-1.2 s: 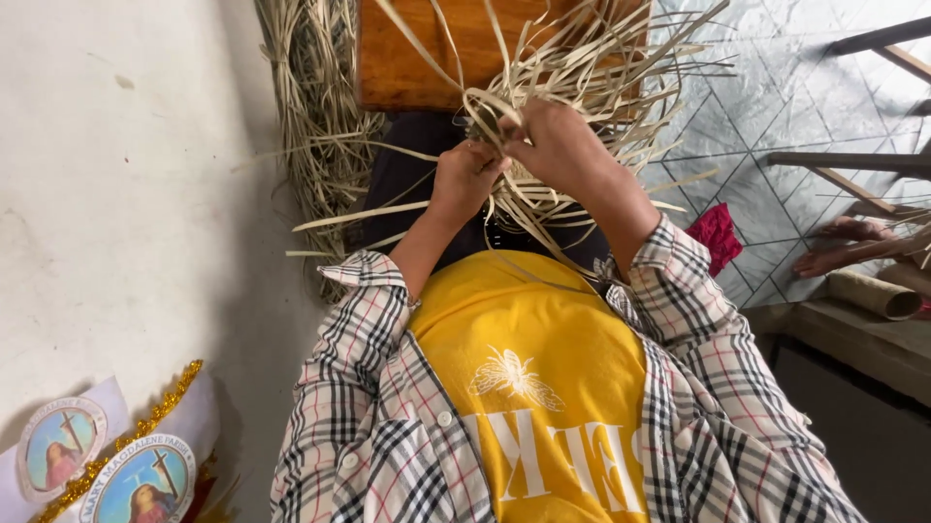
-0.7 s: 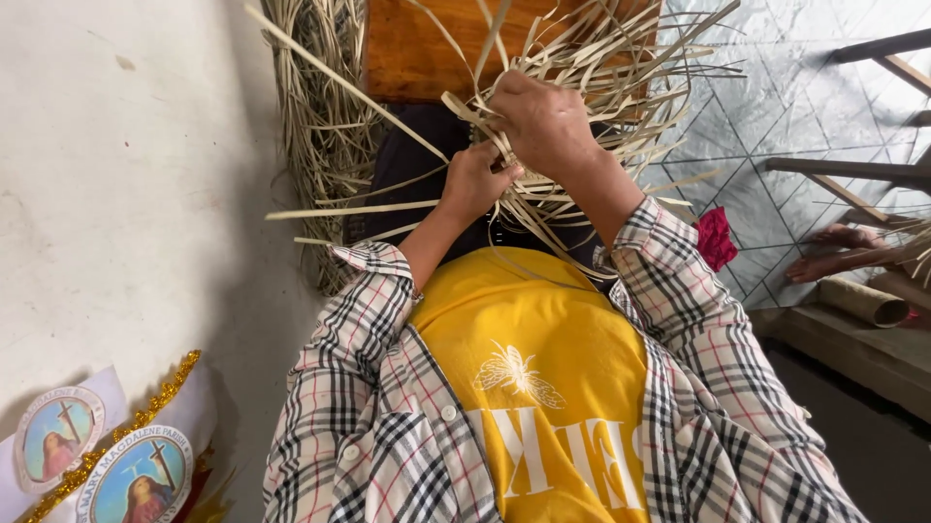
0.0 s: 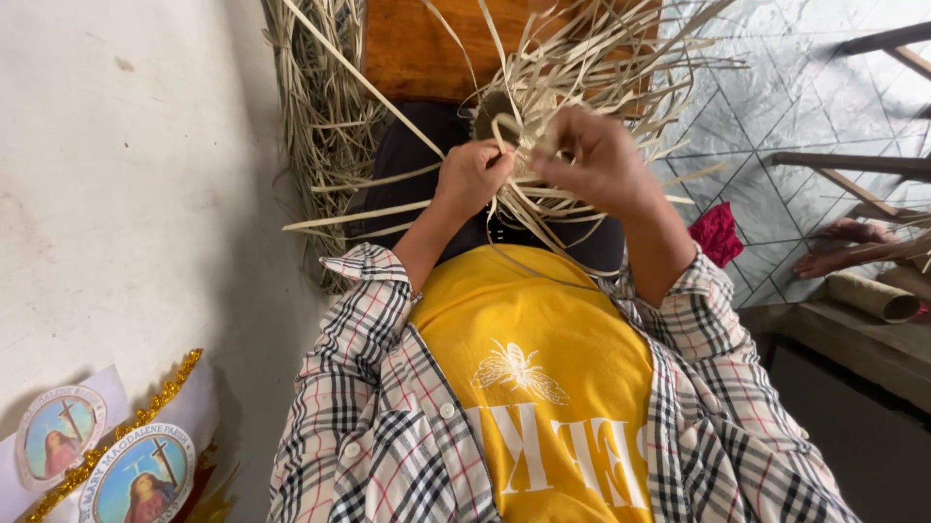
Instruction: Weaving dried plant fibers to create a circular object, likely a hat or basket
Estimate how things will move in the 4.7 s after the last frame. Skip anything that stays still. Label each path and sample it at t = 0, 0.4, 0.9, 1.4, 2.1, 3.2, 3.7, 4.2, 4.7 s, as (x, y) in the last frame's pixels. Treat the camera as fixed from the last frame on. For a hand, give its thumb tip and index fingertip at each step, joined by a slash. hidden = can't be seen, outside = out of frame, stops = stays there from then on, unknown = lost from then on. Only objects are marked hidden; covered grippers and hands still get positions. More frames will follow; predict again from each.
left hand: (512, 150)/(504, 170) (509, 148)/(512, 161) (524, 180)/(515, 166) (510, 164)/(513, 163) (523, 155)/(511, 163) (519, 164)/(512, 172) (524, 144)/(510, 172) (510, 139)/(510, 159) (453, 161)/(471, 197)
right hand: (531, 165)/(538, 153) (528, 169)/(540, 167) (501, 123)/(507, 130) (527, 143)/(533, 146) (538, 176)/(551, 178) (524, 115)/(529, 103) (563, 127)/(555, 146) (489, 165)/(505, 163) (506, 142)/(499, 138)

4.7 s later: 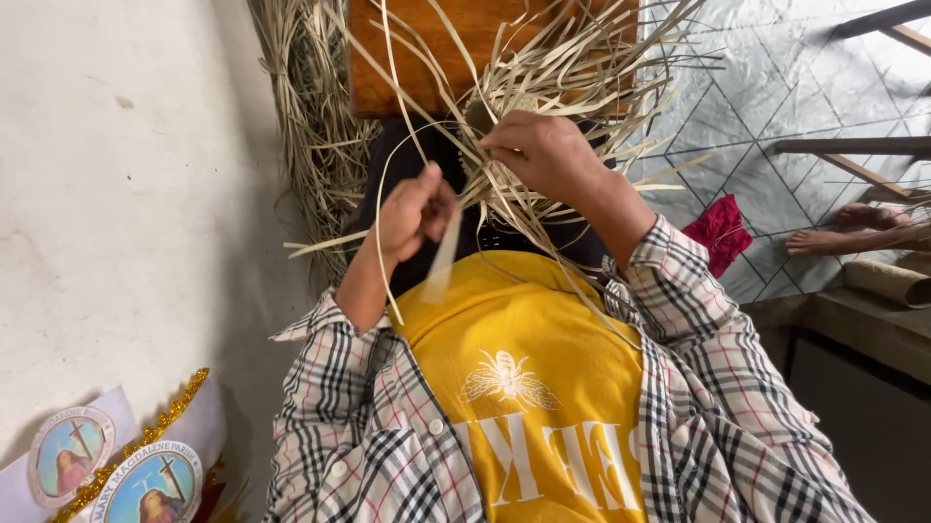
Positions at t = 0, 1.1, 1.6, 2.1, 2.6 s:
left hand: (439, 176)/(459, 209) (469, 159)/(473, 167) (492, 172)/(482, 189) (481, 178)/(484, 182) (483, 173)/(484, 185)
right hand: (489, 153)/(482, 150) (493, 141)/(477, 142) (486, 205)/(510, 204) (471, 150)/(471, 167) (467, 135)/(460, 125)

